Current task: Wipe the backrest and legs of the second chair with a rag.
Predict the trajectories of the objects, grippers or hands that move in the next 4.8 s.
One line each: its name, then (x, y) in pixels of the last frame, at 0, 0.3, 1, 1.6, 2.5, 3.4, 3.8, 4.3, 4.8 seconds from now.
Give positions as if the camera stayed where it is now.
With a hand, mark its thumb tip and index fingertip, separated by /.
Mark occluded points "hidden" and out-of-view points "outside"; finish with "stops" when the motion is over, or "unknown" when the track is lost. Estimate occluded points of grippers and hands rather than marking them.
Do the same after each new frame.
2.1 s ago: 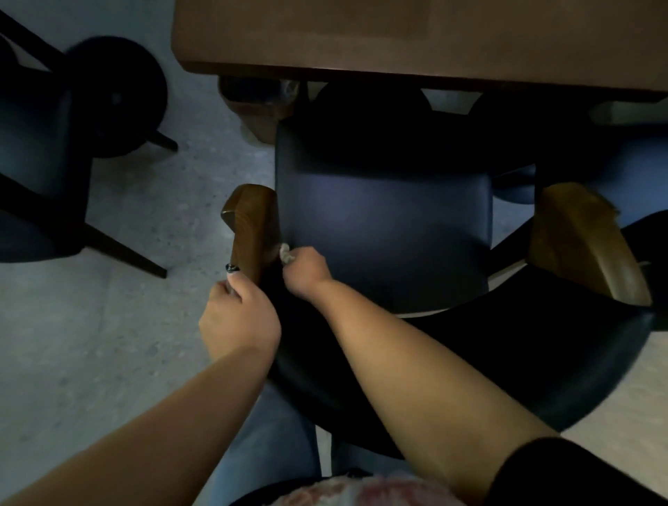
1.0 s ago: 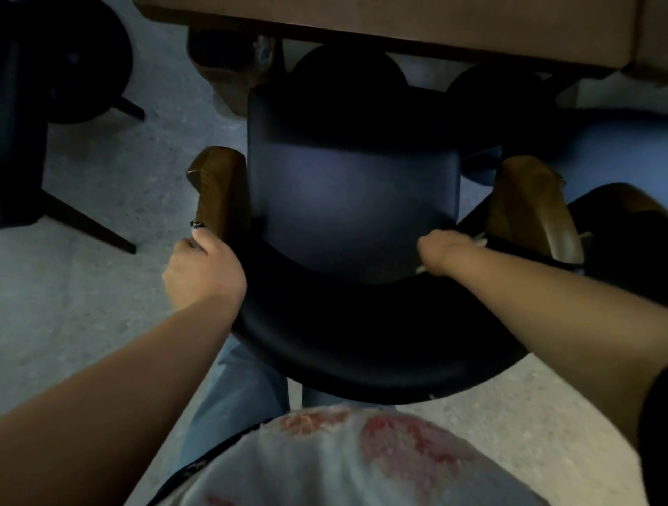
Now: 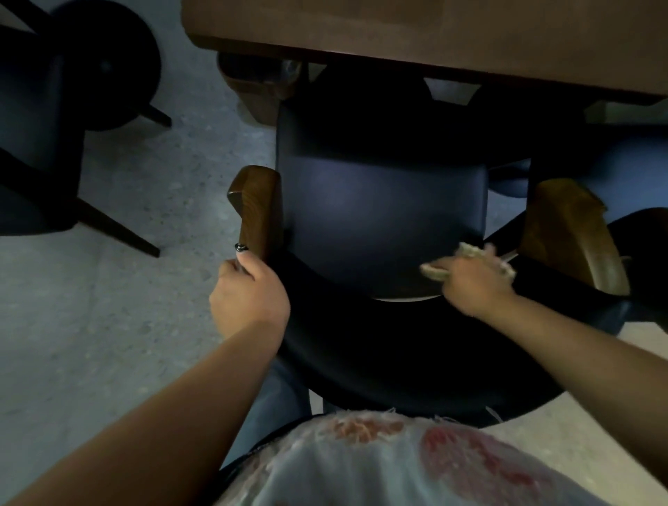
green and beige checkered rag: (472, 259) (441, 298) (286, 275) (291, 310) (278, 333) (273, 365) (284, 321) (275, 289) (284, 343)
left hand: (235, 250)/(246, 265) (235, 249)/(247, 264) (235, 248)/(240, 262) (238, 245)/(244, 242) (256, 267)/(261, 239) (239, 240)/(260, 270) (224, 235)/(269, 267) (220, 234)/(267, 267) (233, 247)/(260, 285)
right hand: (451, 283)/(432, 273) (404, 305)/(406, 306) (292, 278)/(270, 262) (297, 320)/(288, 301) (284, 338)/(277, 333) (256, 371)/(239, 344) (254, 330)/(254, 300) (256, 299)/(244, 269) (255, 340)/(249, 318)

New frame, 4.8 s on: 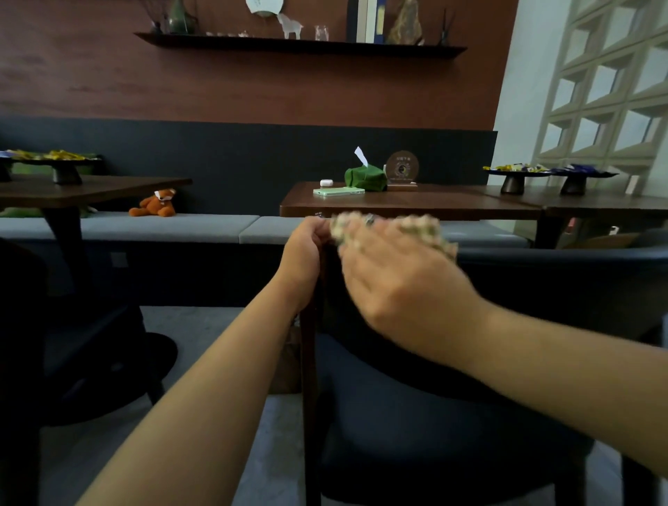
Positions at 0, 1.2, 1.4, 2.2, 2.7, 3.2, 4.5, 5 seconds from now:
green and beige checkered rag: (402, 232) (423, 355) (461, 272) (517, 286) outside outside outside (613, 343)
left hand: (328, 221)/(356, 239) (353, 222)/(361, 248) (375, 212)/(388, 239) (520, 218)/(504, 249) outside outside (667, 237)/(641, 246) (664, 243)/(632, 249)
right hand: (364, 265)/(353, 247) (417, 387)/(395, 371) (439, 305)/(413, 286) (537, 326)/(521, 309) outside outside outside unknown

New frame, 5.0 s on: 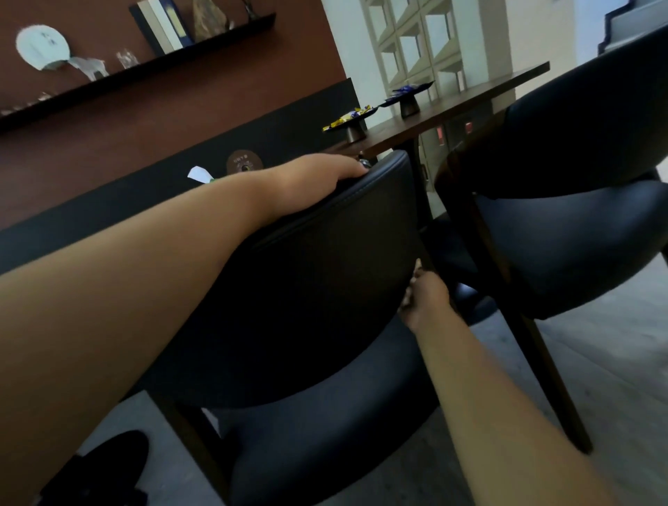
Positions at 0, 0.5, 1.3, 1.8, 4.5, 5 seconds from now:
green and beige checkered rag: (392, 277) (371, 352) (255, 462) (149, 325) hidden hidden
left hand: (368, 178)/(369, 187) (321, 182)/(340, 216) (129, 267)/(161, 301) (102, 292)/(117, 329) (348, 194)/(344, 225) (343, 206)/(336, 227)

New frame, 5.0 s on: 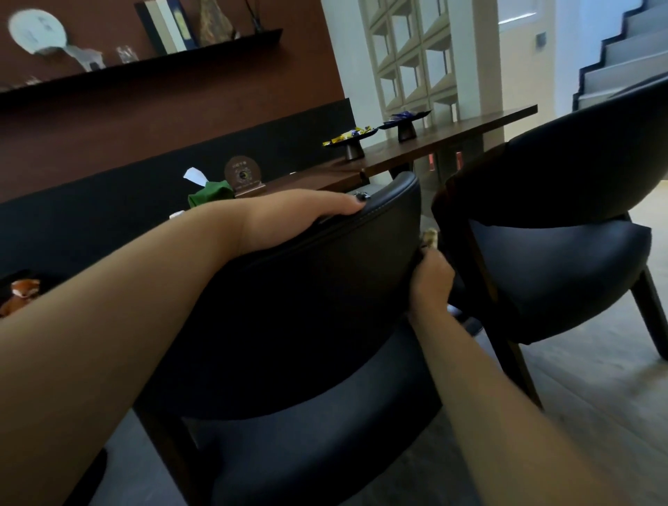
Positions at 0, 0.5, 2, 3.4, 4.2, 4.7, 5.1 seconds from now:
green and beige checkered rag: hidden (399, 222) (303, 372) (245, 406) outside outside outside
left hand: (362, 219)/(350, 240) (339, 190)/(349, 211) (137, 391)/(170, 390) (150, 441)/(225, 399) outside outside outside

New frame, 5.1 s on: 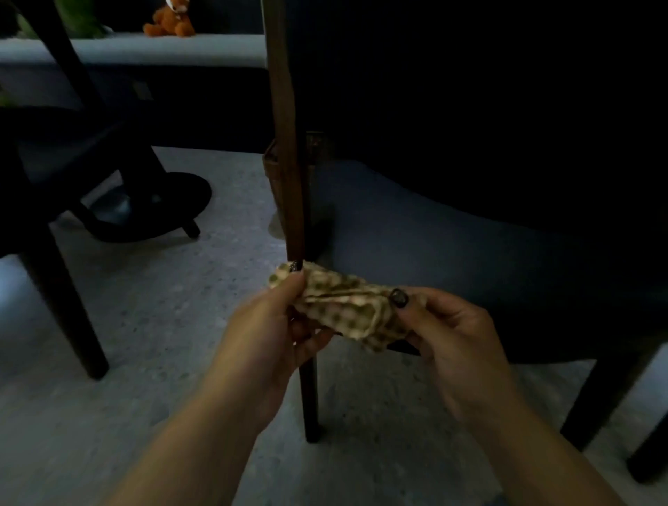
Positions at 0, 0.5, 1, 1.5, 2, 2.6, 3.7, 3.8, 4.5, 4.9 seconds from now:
green and beige checkered rag: (342, 303) (412, 325) (339, 338) (335, 366) (376, 254) (424, 286) outside (638, 360) (413, 373) (303, 278)
left hand: (303, 274)/(321, 275) (402, 404)/(376, 314) (341, 316)/(332, 283) (326, 352)/(326, 342) (278, 291)/(277, 284) (335, 301)/(316, 248) (387, 336)/(395, 263) (381, 334)/(397, 262) (293, 308)/(331, 253) (233, 304)/(244, 246)
right hand: (400, 303)/(383, 286) (446, 274)/(416, 268) (372, 342)/(380, 267) (350, 363)/(365, 355) (338, 270)/(337, 224) (394, 315)/(376, 284) outside (633, 362)/(628, 342) (427, 376)/(403, 355) (314, 290)/(298, 251)

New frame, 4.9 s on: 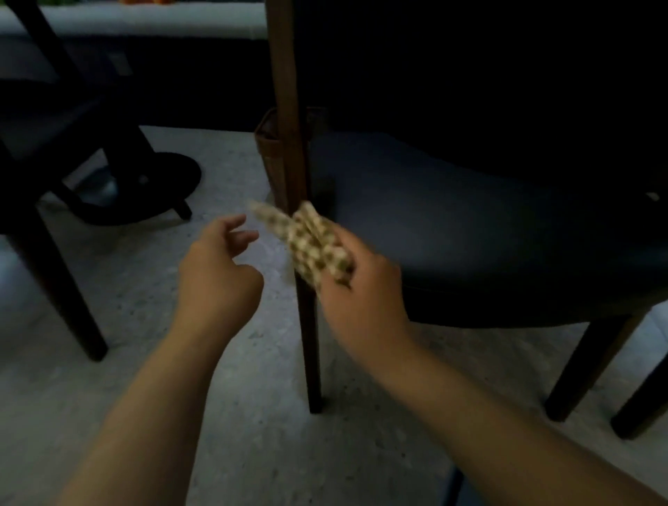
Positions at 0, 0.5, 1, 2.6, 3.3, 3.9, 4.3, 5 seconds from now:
green and beige checkered rag: (311, 245) (307, 256) (396, 289) (464, 310) (380, 231) (340, 213) hidden outside
left hand: (239, 276)/(247, 218) (279, 283)/(287, 228) (343, 305)/(361, 232) (348, 313)/(363, 237) (295, 270)/(273, 210) (211, 212)/(203, 170) outside outside
right hand: (322, 257)/(305, 218) (328, 309)/(308, 296) (405, 338)/(385, 331) (467, 307)/(473, 262) (348, 261)/(345, 220) (327, 231)/(320, 202) unknown

